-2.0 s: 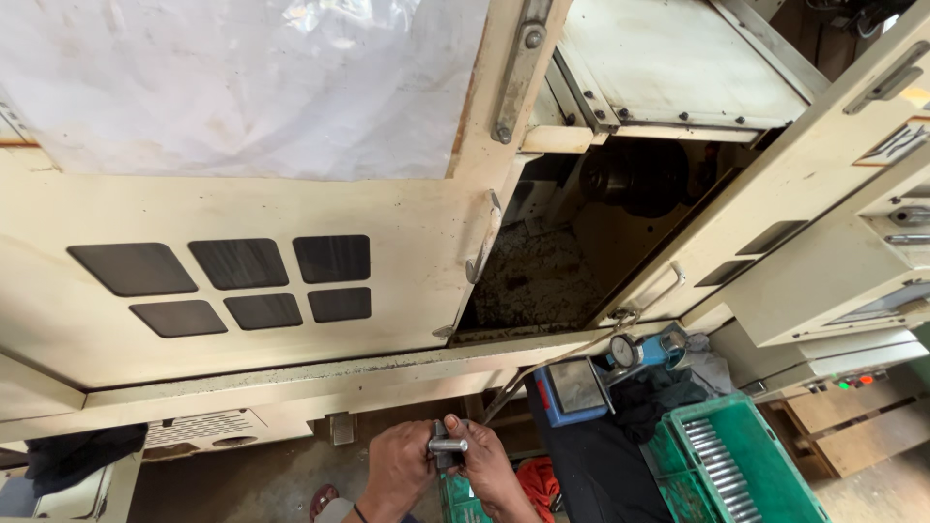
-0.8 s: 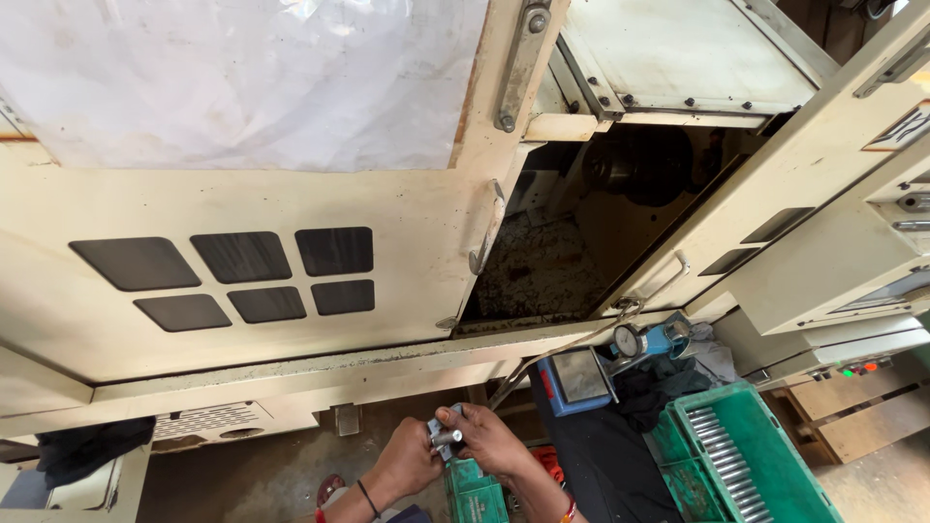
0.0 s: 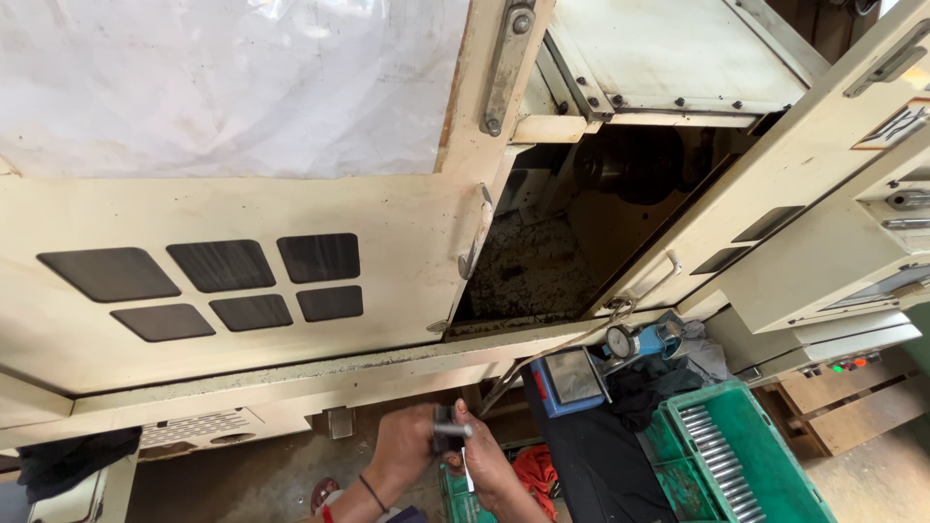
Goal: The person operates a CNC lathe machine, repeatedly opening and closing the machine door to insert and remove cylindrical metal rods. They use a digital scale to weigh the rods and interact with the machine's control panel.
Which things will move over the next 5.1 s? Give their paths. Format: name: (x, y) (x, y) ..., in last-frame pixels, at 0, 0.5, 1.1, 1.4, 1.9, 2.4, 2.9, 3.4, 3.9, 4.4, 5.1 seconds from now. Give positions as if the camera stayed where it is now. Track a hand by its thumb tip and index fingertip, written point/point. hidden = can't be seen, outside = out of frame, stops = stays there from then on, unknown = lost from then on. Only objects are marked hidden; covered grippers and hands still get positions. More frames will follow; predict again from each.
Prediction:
shiny machined steel rod: (449, 430) (469, 488) (466, 487) (464, 489) (450, 442) (384, 425) (433, 432) (437, 440) (434, 455) (465, 486) (472, 484)
square U-shaped metal snap gauge: (443, 442) hidden hidden hidden (456, 451) (434, 434) (445, 434) (438, 447) (432, 460) (461, 481) (522, 477)
small dark metal gauge: (442, 415) (457, 474) (452, 471) (461, 451) (477, 413) (463, 448) (452, 480) (453, 490) hidden hidden (515, 501)
left hand: (444, 430)/(442, 422) (469, 502)/(452, 493) (473, 500)/(447, 500) (467, 495)/(447, 496) (442, 469)/(432, 447) (416, 440)/(396, 442) (424, 451)/(419, 439) (425, 456)/(420, 439) (424, 470)/(423, 465) (480, 506)/(451, 493) (481, 485)/(471, 487)
right hand: (459, 403)/(446, 429) (450, 446)/(458, 477) (443, 453)/(443, 460) (440, 432)/(443, 447) (471, 389)/(470, 421) (463, 421)/(463, 407) (453, 407)/(440, 436) (444, 414)/(436, 450) (433, 425)/(429, 459) (458, 441)/(454, 475) (537, 444)/(532, 467)

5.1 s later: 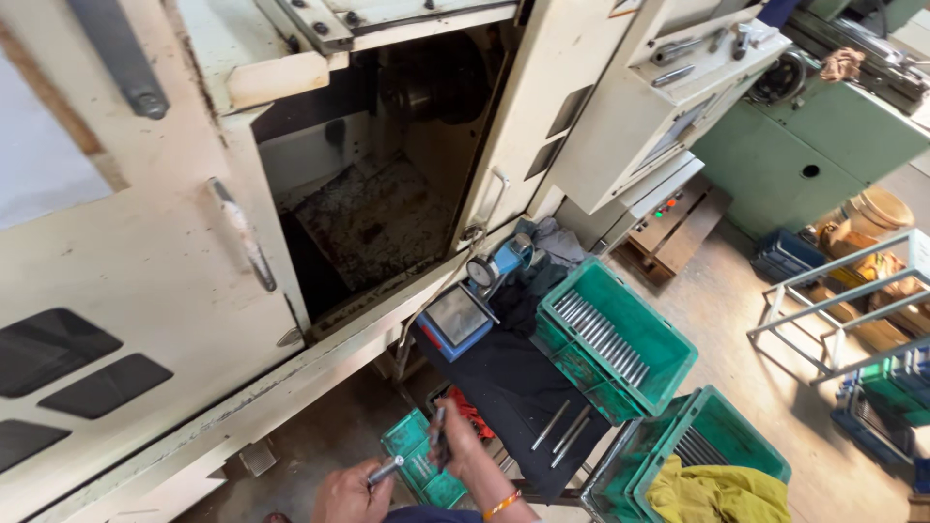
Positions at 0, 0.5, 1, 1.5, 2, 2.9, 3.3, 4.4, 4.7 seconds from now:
shiny machined steel rod: (381, 472) (401, 440) (534, 366) (632, 343) (611, 343) hidden hidden hidden hidden
square U-shaped metal snap gauge: (437, 431) (496, 368) (508, 379) stops
small dark metal gauge: (442, 453) (504, 360) stops
grey steel rod: (551, 424) (551, 424) (551, 424) (551, 424) (551, 424) hidden hidden (356, 392) (347, 398)
left hand: (389, 469)/(381, 476) (414, 440)/(407, 444) (524, 379)/(532, 368) (592, 348)/(606, 341) (553, 353)/(570, 336) (263, 285)/(208, 264) (304, 238)/(288, 243) (311, 245)/(292, 265) (312, 248)/(292, 269)
right hand: (439, 398)/(440, 421) (475, 355)/(482, 358) (522, 374)/(515, 374) (625, 339)/(629, 340) (592, 346)/(594, 346) (544, 369)/(566, 358) (441, 387)/(446, 385) (357, 394)/(348, 381) (348, 392)/(340, 390)

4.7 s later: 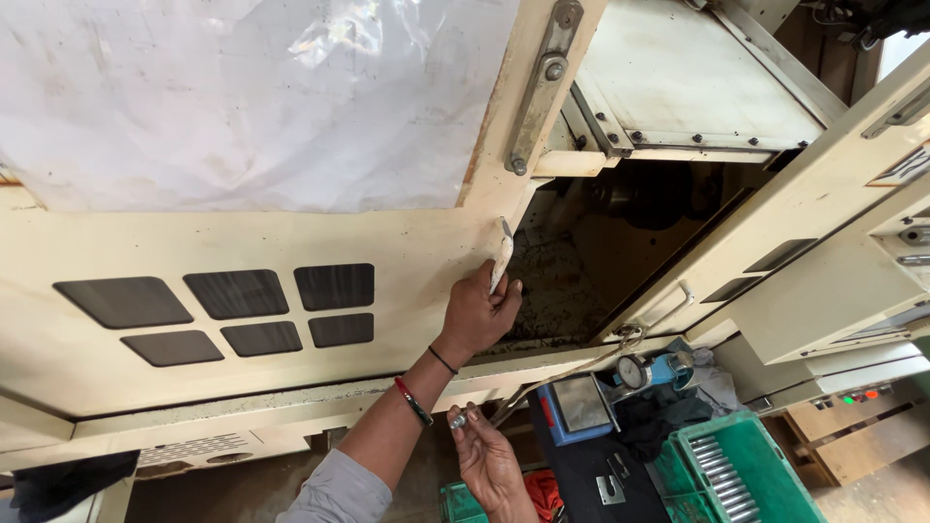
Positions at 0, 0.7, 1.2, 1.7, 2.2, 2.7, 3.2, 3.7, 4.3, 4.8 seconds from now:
grey steel rod: (459, 421) (454, 426) (461, 433) (463, 436) (460, 440) (426, 458) (416, 484) (460, 435) (480, 309) (487, 319)
left hand: (517, 285)/(496, 295) (519, 285)/(501, 290) (517, 282)/(496, 291) (518, 285)/(497, 292) (517, 284)/(496, 293) (519, 285)/(500, 292) (519, 288)/(501, 290) (518, 289)/(498, 292) (487, 299)/(487, 270) (487, 329)/(472, 280)
right hand: (475, 416)/(469, 411) (464, 419)/(459, 415) (469, 424)/(461, 421) (468, 423)/(460, 420) (466, 426)/(459, 424) (439, 438)/(439, 436) (413, 462)/(402, 439) (464, 397)/(462, 398) (481, 254)/(479, 251) (481, 274)/(475, 270)

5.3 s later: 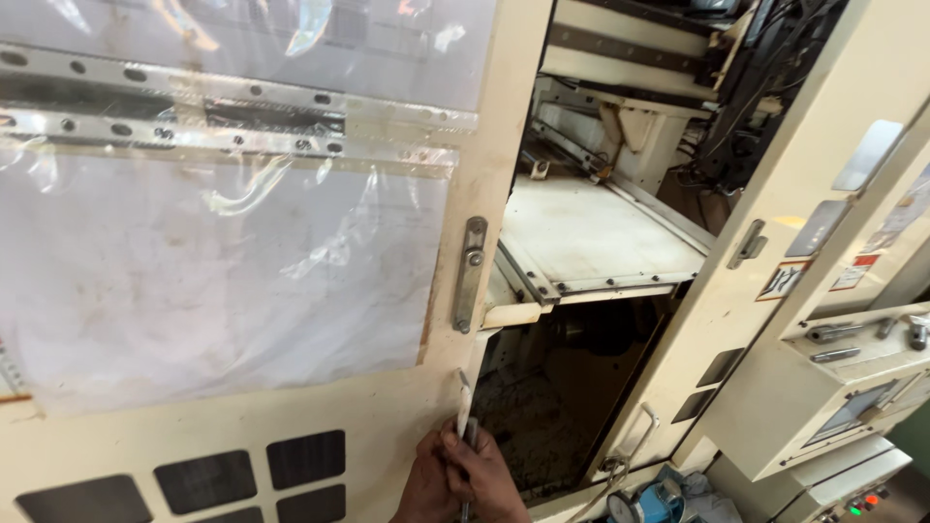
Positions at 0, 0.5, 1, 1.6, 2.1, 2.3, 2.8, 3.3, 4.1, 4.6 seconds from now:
left hand: (433, 436)/(459, 446) (432, 438)/(458, 436) (463, 458)/(452, 432) (477, 478)/(449, 428) stops

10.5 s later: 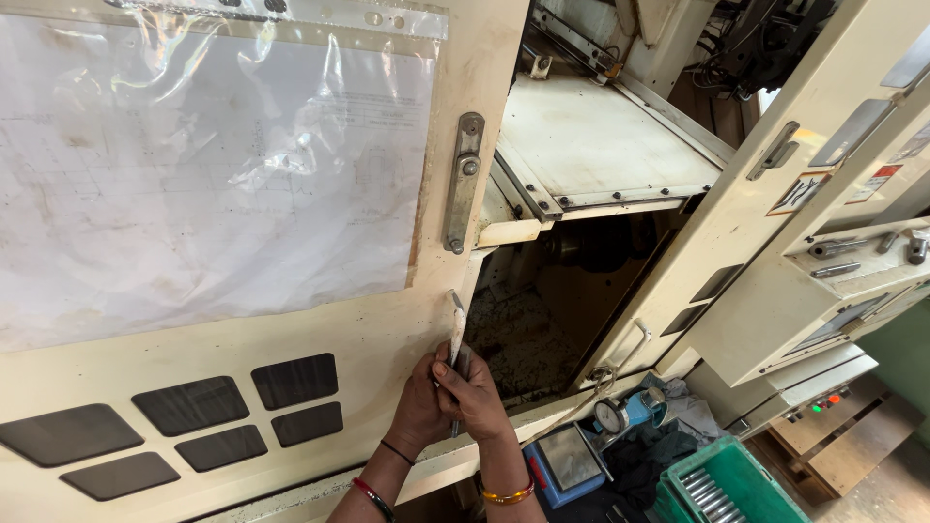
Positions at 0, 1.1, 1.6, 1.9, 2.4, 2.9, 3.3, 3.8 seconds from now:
grey steel rod: (459, 391) (459, 391) (460, 391) (460, 390) (458, 391) (460, 391) (469, 392) (419, 404)
cream sliding lathe door: (214, 318) (214, 318) (214, 318) (214, 318) (214, 318) (214, 318) (222, 310) (122, 323)
left hand: (468, 396)/(440, 353) (468, 394)/(443, 357) (469, 397)/(442, 352) (469, 396)/(439, 348) (468, 395)/(443, 353) (466, 396)/(444, 350) (467, 388)/(444, 335) (415, 398)/(380, 358)
right hand: (441, 364)/(442, 366) (441, 364)/(442, 366) (440, 362)/(442, 367) (440, 362)/(443, 366) (441, 364)/(442, 368) (443, 362)/(441, 365) (465, 347)/(449, 353) (396, 368)/(383, 380)

